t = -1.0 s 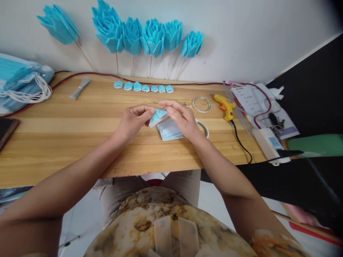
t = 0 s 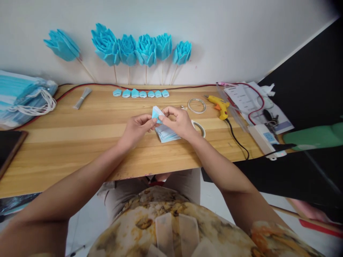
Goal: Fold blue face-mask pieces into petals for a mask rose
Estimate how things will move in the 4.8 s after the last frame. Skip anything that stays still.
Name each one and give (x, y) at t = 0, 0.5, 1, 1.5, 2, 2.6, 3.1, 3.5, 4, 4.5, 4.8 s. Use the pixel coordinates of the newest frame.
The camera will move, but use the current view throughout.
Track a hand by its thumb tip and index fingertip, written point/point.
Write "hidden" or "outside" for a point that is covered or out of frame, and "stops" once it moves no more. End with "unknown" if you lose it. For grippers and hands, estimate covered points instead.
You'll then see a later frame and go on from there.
left hand: (159, 119)/(158, 123) (156, 116)/(155, 122) (155, 115)/(154, 122) (157, 117)/(155, 125) (155, 114)/(154, 124) (155, 117)/(153, 122) (156, 116)/(152, 120) (156, 116)/(154, 119) (157, 117)/(153, 124) (151, 109)/(153, 121) (155, 116)/(152, 121)
right hand: (159, 116)/(162, 119) (158, 117)/(159, 115) (158, 118)/(158, 119) (160, 118)/(159, 119) (161, 114)/(161, 102) (159, 114)/(160, 103) (158, 117)/(156, 107) (158, 117)/(156, 107) (157, 118)/(153, 108) (160, 115)/(157, 106) (160, 116)/(156, 105)

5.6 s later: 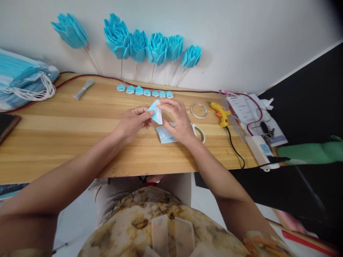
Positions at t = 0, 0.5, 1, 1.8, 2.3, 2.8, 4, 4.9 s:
folded blue face-mask piece: (155, 112) (157, 111) (158, 111) (157, 112) (157, 112) (159, 112) (159, 119) (158, 120)
left hand: (158, 112)/(152, 118) (160, 114)/(154, 120) (160, 115)/(154, 120) (160, 114)/(153, 120) (160, 115)/(154, 121) (161, 116)/(152, 122) (162, 124)/(155, 126) (162, 123)/(155, 125)
right hand: (163, 119)/(155, 109) (160, 117)/(160, 118) (160, 117)/(161, 104) (158, 121)/(156, 123) (158, 118)/(161, 119) (159, 118)/(158, 111) (161, 116)/(161, 116) (160, 118)/(160, 118)

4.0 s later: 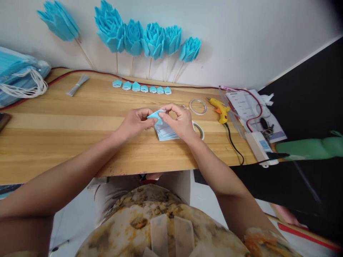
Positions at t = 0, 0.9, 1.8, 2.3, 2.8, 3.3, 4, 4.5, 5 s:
left hand: (160, 121)/(152, 124) (160, 120)/(152, 123) (161, 116)/(153, 121) (161, 114)/(153, 119) (160, 114)/(153, 119) stops
right hand: (159, 113)/(158, 113) (158, 115)/(158, 115) (161, 113)/(153, 116) (166, 104)/(158, 106) (160, 112)/(163, 115) (166, 104)/(158, 107) (160, 114)/(163, 117) (159, 114)/(162, 118) (161, 113)/(164, 117)

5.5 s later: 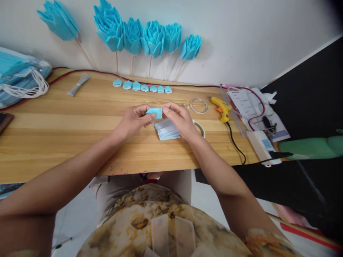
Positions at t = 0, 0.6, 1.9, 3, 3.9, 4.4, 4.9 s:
left hand: (158, 116)/(152, 120) (158, 116)/(152, 120) (152, 111)/(148, 117) (158, 116)/(152, 123) (159, 117)/(151, 123) (159, 115)/(151, 120) (154, 112)/(152, 118)
right hand: (162, 109)/(162, 115) (158, 112)/(163, 117) (192, 107)/(188, 108) (165, 113)/(159, 112) (164, 115)/(157, 115) (162, 117)/(155, 117) (162, 117)/(155, 115)

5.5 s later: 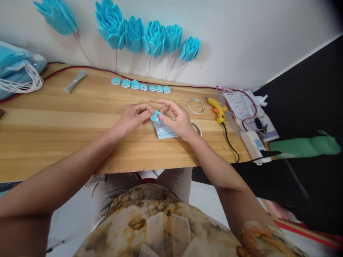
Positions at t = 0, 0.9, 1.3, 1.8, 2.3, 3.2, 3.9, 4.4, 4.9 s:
small white strip of tape: hidden hidden (182, 106) (182, 106) (182, 107) (173, 101) (164, 111) (161, 113) (159, 111)
left hand: (156, 112)/(152, 119) (162, 115)/(155, 117) (158, 115)/(152, 117) (158, 115)/(152, 118) (159, 116)/(153, 118) (162, 117)/(156, 120) (164, 118)/(158, 123) (162, 115)/(157, 121) (158, 112)/(156, 118)
right hand: (158, 116)/(155, 102) (160, 113)/(158, 101) (195, 92)/(193, 83) (189, 105)/(186, 106) (183, 105)/(180, 106) (179, 101)/(174, 103) (167, 111)/(162, 114) (164, 115)/(159, 116) (168, 110)/(159, 105)

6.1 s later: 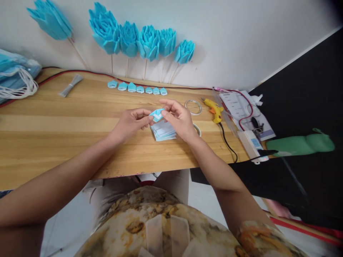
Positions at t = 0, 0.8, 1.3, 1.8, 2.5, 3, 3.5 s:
folded blue face-mask piece: (157, 115) (159, 117) (158, 117) (180, 96) (173, 89) (171, 91) (170, 92)
left hand: (157, 117)/(153, 120) (155, 116)/(151, 121) (155, 120)/(149, 125) (150, 110)/(148, 116) (150, 111)/(148, 117) (152, 111)/(148, 118) (152, 113)/(149, 119)
right hand: (161, 112)/(157, 102) (162, 120)/(158, 117) (161, 118)/(158, 115) (180, 99)/(180, 96) (176, 89)/(177, 80) (174, 90)/(172, 84) (179, 85)/(175, 82)

